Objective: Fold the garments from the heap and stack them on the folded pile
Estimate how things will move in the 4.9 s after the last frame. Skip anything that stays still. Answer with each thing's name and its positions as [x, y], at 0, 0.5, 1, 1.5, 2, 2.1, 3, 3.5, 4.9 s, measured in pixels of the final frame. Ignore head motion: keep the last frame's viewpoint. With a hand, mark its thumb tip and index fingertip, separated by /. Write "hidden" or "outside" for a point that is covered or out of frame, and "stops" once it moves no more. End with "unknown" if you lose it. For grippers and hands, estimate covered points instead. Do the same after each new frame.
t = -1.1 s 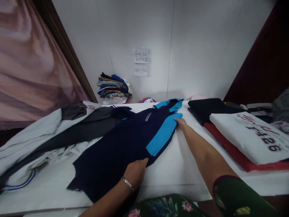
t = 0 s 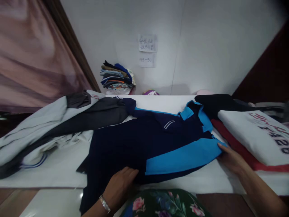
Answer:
navy and bright blue hoodie: [154, 145] [159, 147] [159, 147] [159, 145] [160, 131] [159, 127] [159, 128] [162, 130] [157, 128]
left hand: [130, 183]/[139, 175] [131, 188]/[140, 177] [123, 163]/[126, 152] [114, 131]/[114, 127] [121, 103]/[121, 102] [124, 102]/[124, 101] [97, 135]/[97, 138] [113, 131]/[110, 130] [132, 135]/[131, 133]

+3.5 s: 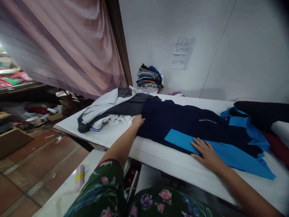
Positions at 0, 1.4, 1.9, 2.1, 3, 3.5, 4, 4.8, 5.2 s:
navy and bright blue hoodie: [192, 127] [186, 124] [185, 123] [185, 124] [183, 121] [184, 124] stops
left hand: [144, 119]/[142, 118] [162, 125]/[160, 123] [163, 131]/[163, 127] [163, 131]/[162, 127] [160, 128]/[160, 129] [160, 129]/[161, 129] [160, 129]/[160, 125] [156, 127]/[153, 122] [159, 129]/[158, 125]
right hand: [192, 155]/[190, 142] [190, 150]/[188, 139] [236, 153]/[238, 146] [247, 153]/[247, 149] [230, 142]/[230, 146] [222, 138]/[222, 133] [193, 142]/[192, 132] [199, 139]/[199, 133] [197, 139]/[197, 132]

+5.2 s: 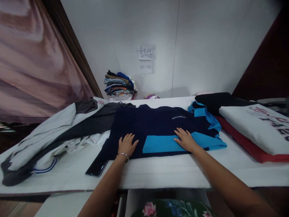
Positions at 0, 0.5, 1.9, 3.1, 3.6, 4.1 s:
left hand: [137, 140]/[135, 136] [135, 139]/[132, 134] [119, 110]/[118, 111] [157, 139]/[155, 131] stops

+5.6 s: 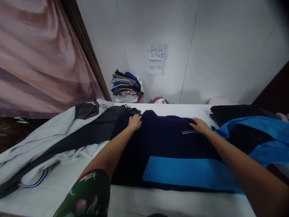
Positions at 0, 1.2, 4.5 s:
navy and bright blue hoodie: [172, 148] [175, 156] [180, 158]
left hand: [141, 122]/[142, 117] [122, 149]/[128, 146] [124, 146]/[122, 141]
right hand: [190, 123]/[190, 119] [206, 144]/[202, 136] unknown

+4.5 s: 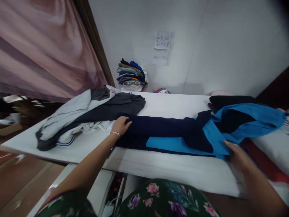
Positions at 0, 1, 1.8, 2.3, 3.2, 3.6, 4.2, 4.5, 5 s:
navy and bright blue hoodie: [176, 134] [173, 133] [172, 131] [173, 131] [174, 132] [170, 134] [171, 133] [169, 134] [169, 135]
left hand: [131, 122]/[130, 119] [154, 130]/[154, 129] [195, 128]/[198, 126] [158, 127]/[160, 122] [151, 133]/[149, 125] [141, 128]/[139, 129] [131, 123]/[127, 120] [127, 122]/[123, 117] [145, 118]/[143, 116]

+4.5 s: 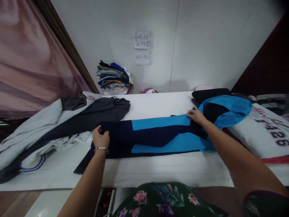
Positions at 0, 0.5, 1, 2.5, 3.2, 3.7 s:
left hand: [108, 131]/[103, 126] [130, 122]/[128, 120] [125, 126]/[120, 126] [134, 123]/[129, 126] [147, 137]/[146, 128] [147, 137]/[146, 128]
right hand: [186, 115]/[188, 116] [188, 112]/[185, 108] [182, 111]/[183, 112] [179, 113]/[183, 116] [171, 123]/[174, 117] [170, 127]/[171, 121]

